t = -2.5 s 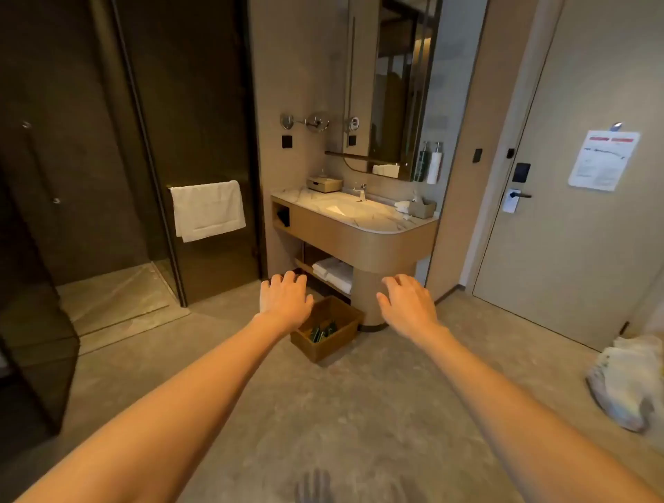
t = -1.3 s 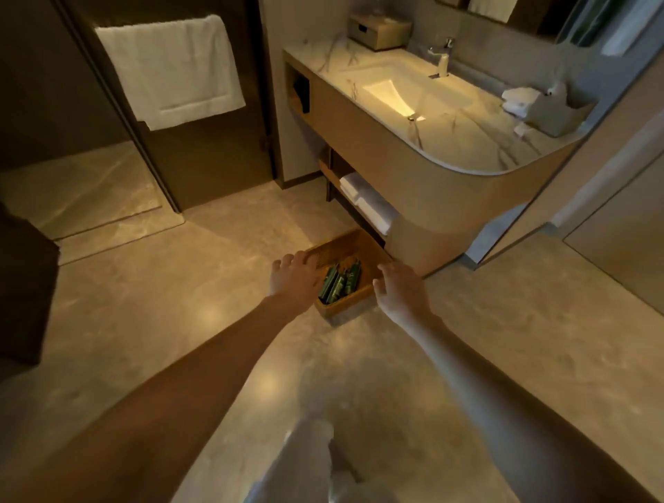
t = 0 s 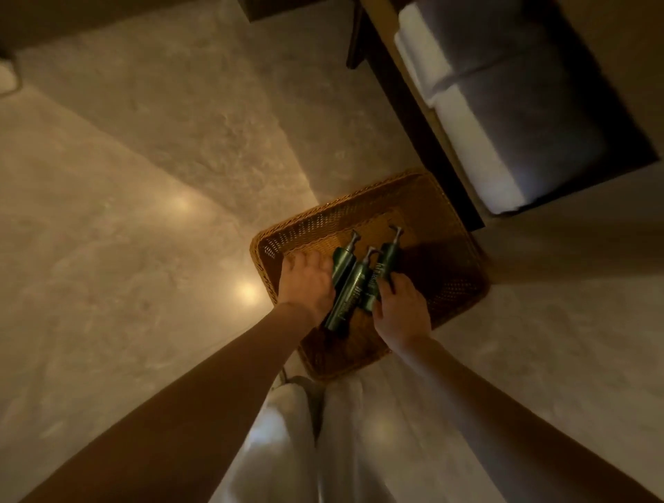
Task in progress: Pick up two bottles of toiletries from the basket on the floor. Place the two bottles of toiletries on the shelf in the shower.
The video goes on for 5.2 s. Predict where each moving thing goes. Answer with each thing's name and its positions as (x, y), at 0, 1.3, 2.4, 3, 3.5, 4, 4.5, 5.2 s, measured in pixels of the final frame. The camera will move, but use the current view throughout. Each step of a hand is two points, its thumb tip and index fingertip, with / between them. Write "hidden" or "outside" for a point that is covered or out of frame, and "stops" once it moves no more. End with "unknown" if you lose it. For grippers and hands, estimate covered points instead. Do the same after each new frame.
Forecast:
dark green pump bottle: (341, 265) (328, 263) hidden hidden hidden hidden hidden hidden
dark green pump bottle: (350, 294) (350, 280) hidden hidden hidden hidden hidden hidden
right hand: (374, 298)/(380, 273) (337, 287)/(357, 282) unknown

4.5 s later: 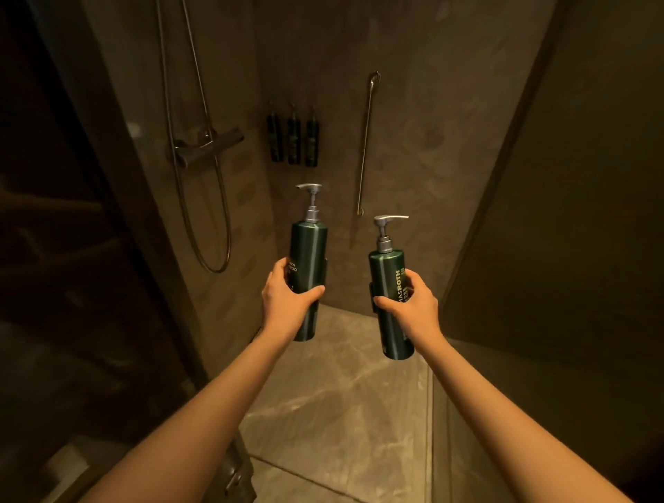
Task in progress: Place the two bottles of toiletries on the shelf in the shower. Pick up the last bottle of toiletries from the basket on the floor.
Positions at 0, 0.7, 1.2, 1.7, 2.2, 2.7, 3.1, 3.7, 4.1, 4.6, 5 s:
dark green pump bottle: (307, 272) (266, 174) (192, 126) (7, 91) outside outside outside outside outside outside hidden
dark green pump bottle: (391, 297) (326, 179) (250, 136) (126, 109) (14, 106) outside outside outside outside outside hidden
left hand: (324, 287)/(290, 257) (285, 163)/(256, 148) (238, 109)/(210, 90) (170, 55)/(125, 24) (60, 67)/outside (31, 75)/outside (31, 75)/outside (41, 67)/outside (127, 121)/(97, 116) (243, 240)/(228, 249) (320, 338)/(315, 356)
right hand: (375, 298)/(395, 270) (316, 165)/(327, 149) (256, 113)/(260, 96) (193, 71)/(183, 47) (114, 58)/(105, 26) (78, 58)/(58, 25) (58, 59)/(39, 29) (66, 54)/(44, 32) (141, 89)/(124, 85) (226, 211)/(213, 216) (290, 314)/(279, 325)

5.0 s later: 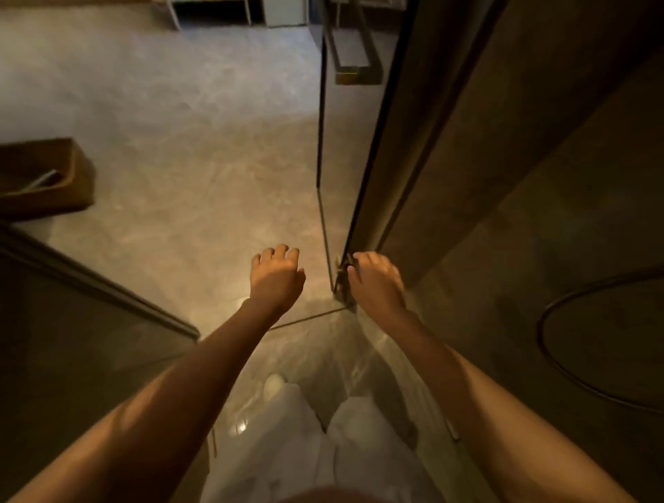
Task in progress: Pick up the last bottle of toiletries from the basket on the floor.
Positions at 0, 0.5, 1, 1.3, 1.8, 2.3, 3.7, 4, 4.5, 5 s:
left hand: (301, 270)/(294, 254) (195, 212)/(188, 203) (171, 140)/(161, 138) (147, 110)/(139, 113) (81, 33)/(72, 36) (41, 3)/(32, 10) outside outside (58, 171)/(53, 181) (57, 181)/(51, 192)
right hand: (353, 267)/(356, 257) (247, 197)/(253, 191) (213, 124)/(216, 123) (186, 92)/(189, 93) (117, 16)/(121, 18) outside outside outside (48, 169)/(36, 176) (47, 184)/(34, 183)

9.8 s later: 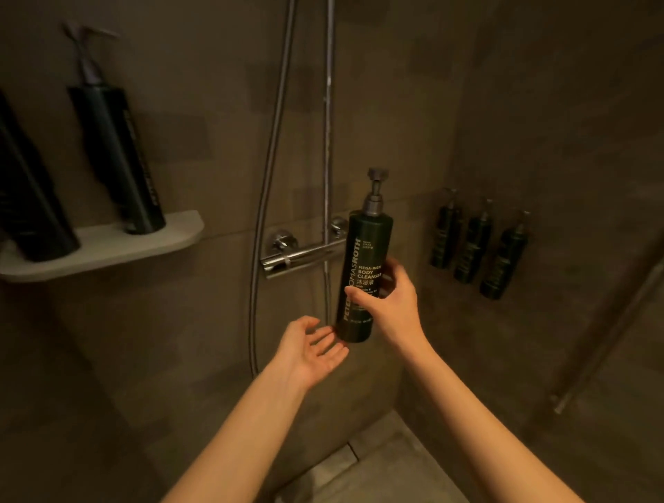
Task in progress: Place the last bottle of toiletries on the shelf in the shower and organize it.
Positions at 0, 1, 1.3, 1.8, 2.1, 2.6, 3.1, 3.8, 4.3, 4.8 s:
dark green pump bottle: (21, 187) (21, 187) (21, 187) (21, 187) (21, 187) (21, 187) (49, 146) (11, 162) outside outside
dark green pump bottle: (116, 148) (116, 148) (116, 148) (126, 156) (100, 160) (110, 154) (116, 150) (89, 159) (71, 163) (75, 170)
dark green pump bottle: (364, 269) (212, 131) (181, 116) (179, 154) (165, 160) (152, 161) (165, 147) (151, 159) stops
left hand: (323, 326)/(333, 331) (201, 190)/(208, 194) (151, 163)/(130, 163) (162, 173)/(90, 148) (132, 182)/(51, 154) (138, 180)/(77, 152) (62, 181)/outside (53, 188)/outside (37, 193)/outside (38, 204)/outside
right hand: (346, 292)/(371, 258) (206, 151)/(215, 114) (170, 135)/(181, 95) (169, 169)/(176, 134) (159, 178)/(162, 141) (145, 178)/(149, 141) (157, 166)/(151, 133) (87, 200)/(111, 153) (58, 180)/(106, 144) (46, 183)/(98, 141)

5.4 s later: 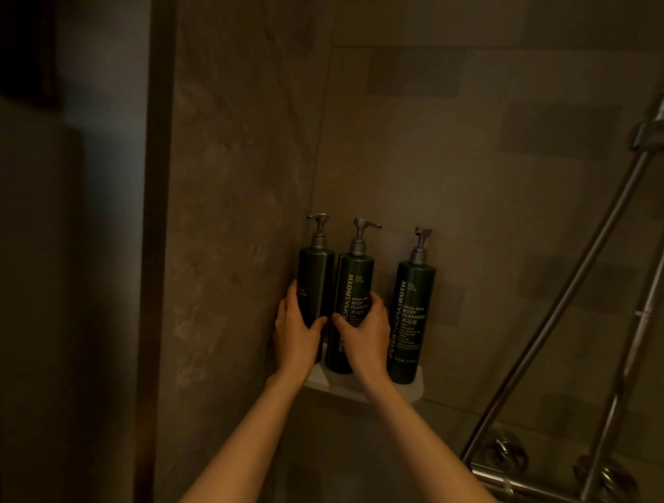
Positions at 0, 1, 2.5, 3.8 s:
left hand: (324, 316)/(296, 276) (326, 310)/(301, 277) (366, 326)/(337, 290) (366, 319)/(337, 285)
right hand: (335, 314)/(366, 290) (340, 312)/(374, 290) (398, 325)/(437, 304) (381, 325)/(402, 301)

